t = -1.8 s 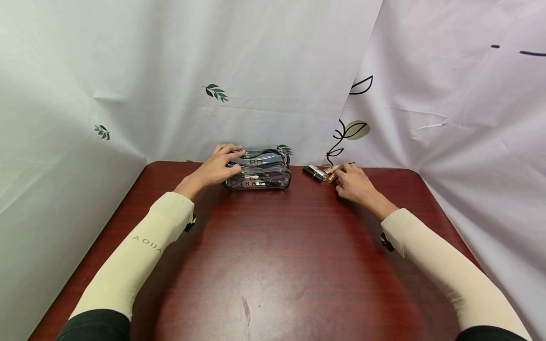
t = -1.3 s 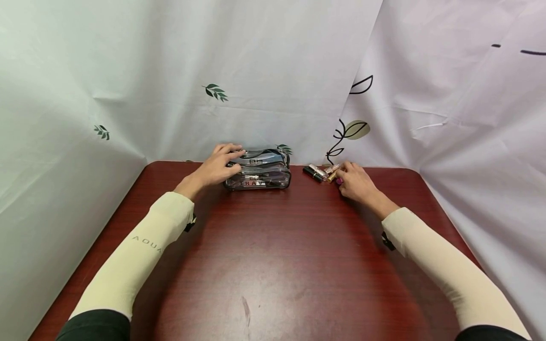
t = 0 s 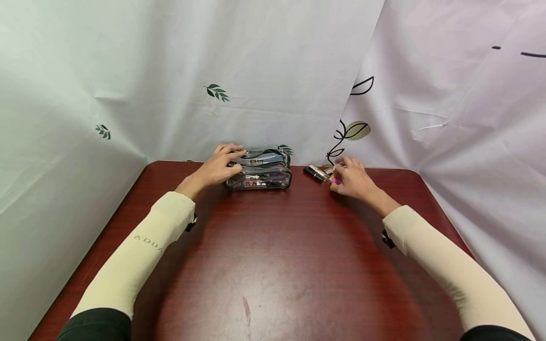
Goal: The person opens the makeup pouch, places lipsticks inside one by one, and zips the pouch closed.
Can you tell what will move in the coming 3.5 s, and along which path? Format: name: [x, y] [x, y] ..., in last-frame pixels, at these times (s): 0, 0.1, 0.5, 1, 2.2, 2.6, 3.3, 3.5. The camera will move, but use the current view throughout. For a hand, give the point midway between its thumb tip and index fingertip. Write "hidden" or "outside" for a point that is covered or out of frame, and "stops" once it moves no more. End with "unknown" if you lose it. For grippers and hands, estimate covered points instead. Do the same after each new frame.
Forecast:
bright pink lipstick: [335, 180] [334, 179] [329, 177] [323, 176] [309, 163] [306, 157] [290, 152] [286, 150]
right hand: [334, 184] [332, 183] [328, 180] [321, 179] [308, 166] [304, 160] [287, 154] [283, 152]

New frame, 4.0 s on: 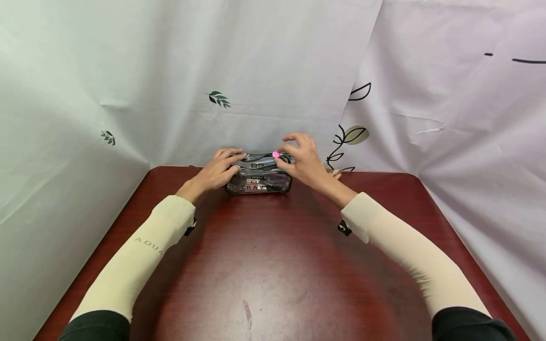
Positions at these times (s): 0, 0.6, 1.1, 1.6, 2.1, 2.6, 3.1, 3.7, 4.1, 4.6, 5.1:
bright pink lipstick: hidden [272, 163] [272, 180] stops

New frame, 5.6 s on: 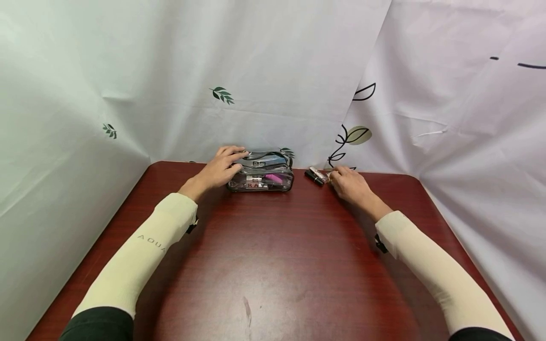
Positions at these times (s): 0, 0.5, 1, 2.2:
gold lipstick: [329, 177] [325, 173] [322, 170] [300, 157]
right hand: [331, 180] [325, 174] [319, 171] [295, 158]

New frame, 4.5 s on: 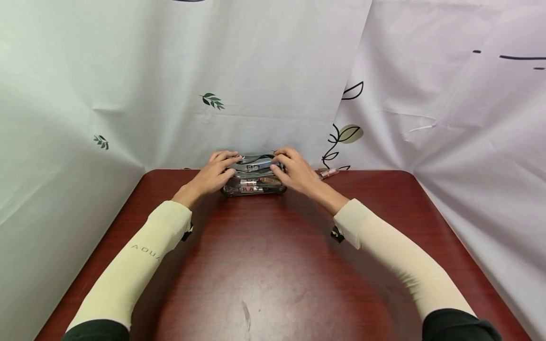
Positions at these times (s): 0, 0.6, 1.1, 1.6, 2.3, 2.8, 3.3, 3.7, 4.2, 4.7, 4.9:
right hand: [267, 164] [282, 164] [294, 168] [306, 176] [312, 182] [313, 184] [312, 185] [312, 185] [308, 184] [306, 180] [305, 180]

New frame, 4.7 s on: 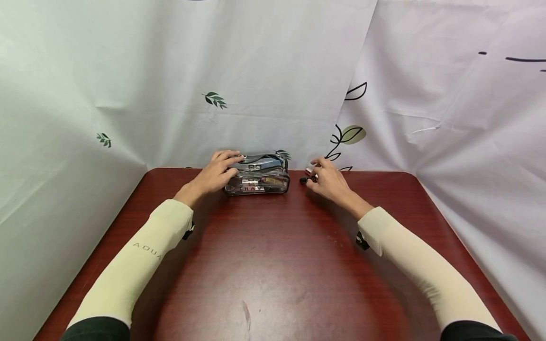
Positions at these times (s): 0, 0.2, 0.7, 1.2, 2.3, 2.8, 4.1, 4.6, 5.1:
black lipstick: [305, 181] [305, 181] [304, 178] [301, 170] [290, 166] [284, 161] [268, 186] stops
right hand: [308, 181] [307, 181] [304, 178] [301, 170] [290, 163] [285, 160] [279, 167] [289, 165] [307, 166]

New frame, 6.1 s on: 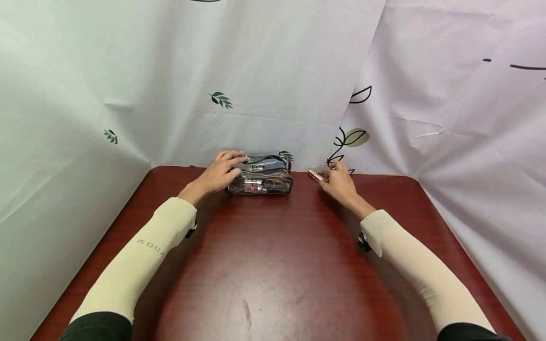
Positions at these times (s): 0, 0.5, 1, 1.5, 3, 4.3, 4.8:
pale pink lip gloss tube: [316, 176] [316, 176] [318, 175] [315, 178] [307, 166] [287, 157] [279, 162]
right hand: [321, 180] [323, 187] [324, 187] [322, 189] [313, 169] [295, 161] [286, 164]

